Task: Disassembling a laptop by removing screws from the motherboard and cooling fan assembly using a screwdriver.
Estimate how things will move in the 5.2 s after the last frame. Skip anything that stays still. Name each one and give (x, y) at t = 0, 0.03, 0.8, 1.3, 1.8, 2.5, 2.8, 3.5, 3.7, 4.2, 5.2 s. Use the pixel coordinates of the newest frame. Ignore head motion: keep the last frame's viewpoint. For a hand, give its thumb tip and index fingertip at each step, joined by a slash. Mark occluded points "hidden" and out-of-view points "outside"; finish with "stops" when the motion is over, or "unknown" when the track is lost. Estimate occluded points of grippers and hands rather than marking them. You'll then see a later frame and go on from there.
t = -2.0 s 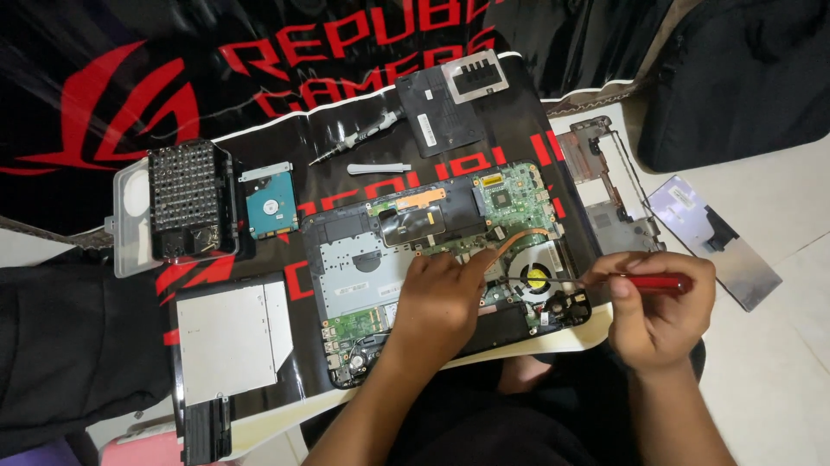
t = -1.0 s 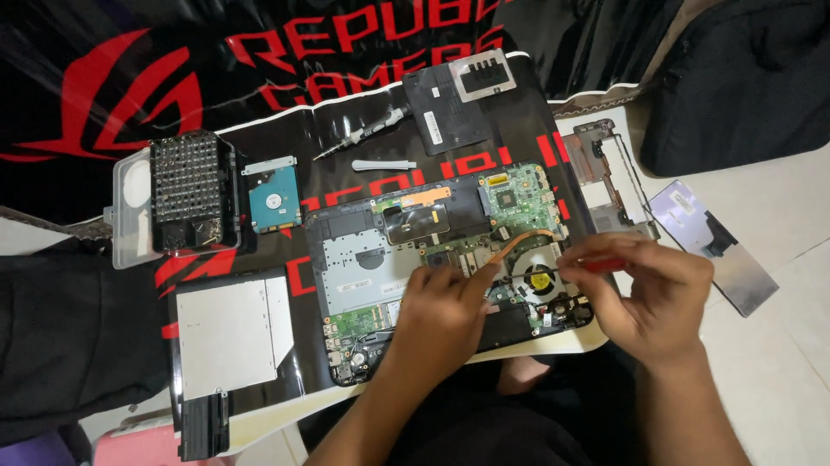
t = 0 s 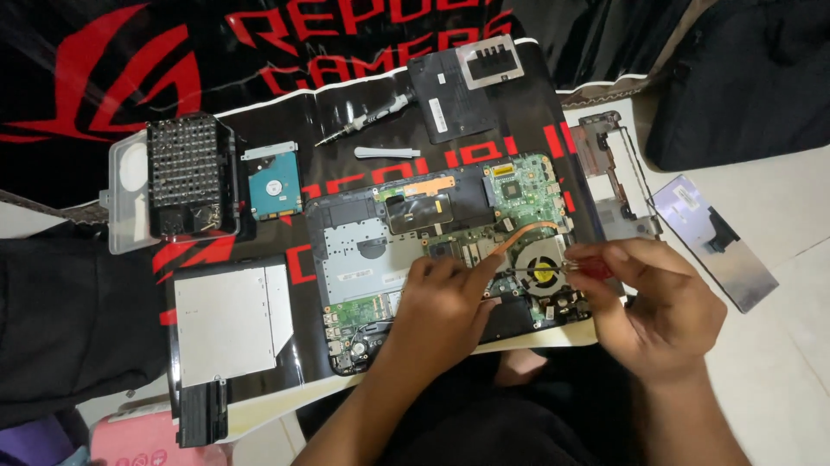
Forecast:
left hand: (492, 299)/(498, 258) (493, 300)/(499, 259) (377, 313)/(379, 310) (384, 316)/(382, 298) (400, 309)/(400, 284) (411, 311)/(410, 279) (410, 303)/(409, 275) (414, 302)/(409, 275) (413, 301)/(410, 276) (412, 301)/(409, 276) (431, 304)/(445, 272)
right hand: (576, 277)/(619, 255) (573, 277)/(620, 256) (595, 268)/(624, 257) (590, 263)/(660, 267) (595, 270)/(658, 265) (595, 270)/(649, 257) (588, 271)/(644, 258) (585, 271)/(647, 256) (586, 272)/(645, 255) (597, 271)/(652, 258) (578, 263)/(649, 257)

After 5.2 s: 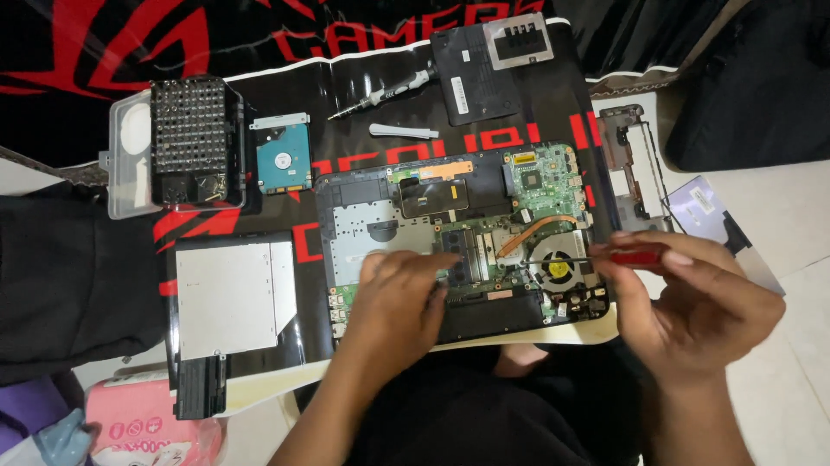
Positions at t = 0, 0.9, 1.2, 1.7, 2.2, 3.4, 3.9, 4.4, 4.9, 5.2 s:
red-handled screwdriver: (597, 259) (581, 272) (576, 274) (576, 252) (566, 222) (569, 196) (568, 205) stops
left hand: (442, 293)/(459, 261) (469, 292)/(510, 250) (471, 295)/(513, 250) (475, 295)/(513, 248) (481, 275)/(512, 218) (453, 292)/(451, 285) (389, 302)/(389, 278) (400, 300)/(399, 279) stops
right hand: (605, 263)/(690, 264) (579, 279)/(645, 283) (572, 290)/(631, 287) (579, 271)/(652, 272) (571, 228)/(618, 230) (581, 201)/(611, 178) (573, 198)/(634, 195) (574, 201)/(649, 203) (579, 200)/(634, 191) (573, 206)/(619, 182)

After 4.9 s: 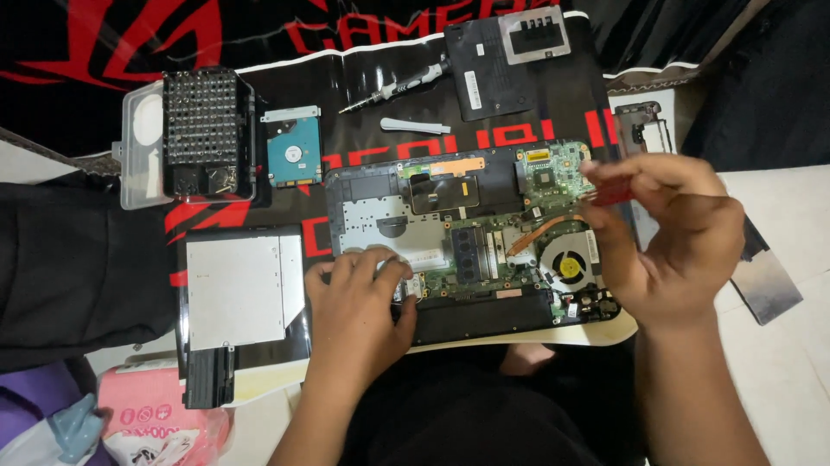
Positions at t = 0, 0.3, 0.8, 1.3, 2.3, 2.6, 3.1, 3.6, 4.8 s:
red-handled screwdriver: (586, 199) (587, 203) (586, 201) (578, 211) (574, 203) (576, 199) (581, 202) (584, 204) (562, 202)
right hand: (595, 200)/(653, 192) (587, 206)/(637, 182) (602, 196)/(641, 190) (591, 204)/(660, 189) (587, 195)/(642, 204) (598, 194)/(642, 200) (583, 192)/(648, 193) (601, 189)/(643, 187) (578, 196)/(613, 178)

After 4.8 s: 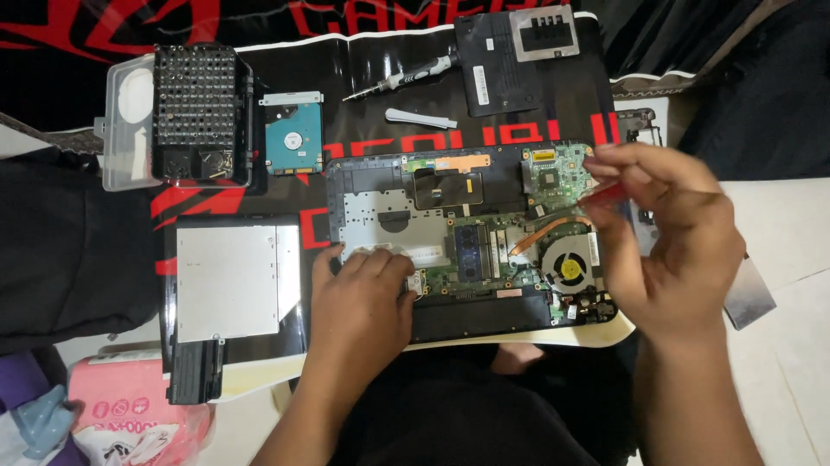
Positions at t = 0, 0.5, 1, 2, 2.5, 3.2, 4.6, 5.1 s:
red-handled screwdriver: (581, 203) (586, 212) (584, 217) (611, 198) (592, 214) (605, 216) (612, 220) (613, 223)
left hand: (407, 293)/(411, 274) (407, 295)/(410, 272) (412, 292)/(349, 204) (414, 292)/(356, 203) (427, 279)/(445, 215) (430, 234)/(441, 187) (413, 216)/(449, 172) (411, 181)/(424, 145)
right hand: (596, 198)/(637, 181) (595, 206)/(656, 212) (593, 211)/(613, 211) (618, 184)/(683, 200) (599, 211)/(665, 224) (611, 217)/(666, 214) (612, 220)/(634, 224) (626, 229)/(679, 221)

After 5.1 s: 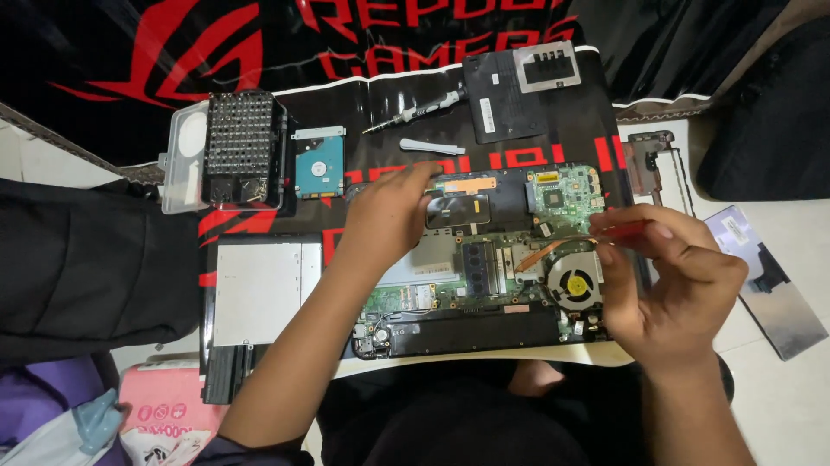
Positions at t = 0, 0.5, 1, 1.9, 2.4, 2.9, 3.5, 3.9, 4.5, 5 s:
red-handled screwdriver: (594, 236) (592, 238) (590, 238) (600, 234) (626, 222) (657, 241) (709, 272) (764, 287) (760, 259) (719, 298)
left hand: (422, 203)/(433, 171) (426, 210)/(438, 184) (426, 196)/(431, 170) (335, 256)/(330, 217) (336, 318)/(345, 301) (335, 313)/(336, 285) (392, 306)/(410, 297) (414, 303)/(415, 300) (422, 314)/(417, 288) (423, 309)/(421, 278)
right hand: (607, 241)/(651, 232) (588, 253)/(628, 230) (580, 260)/(636, 230) (601, 235)/(653, 232) (633, 216)/(631, 220) unknown

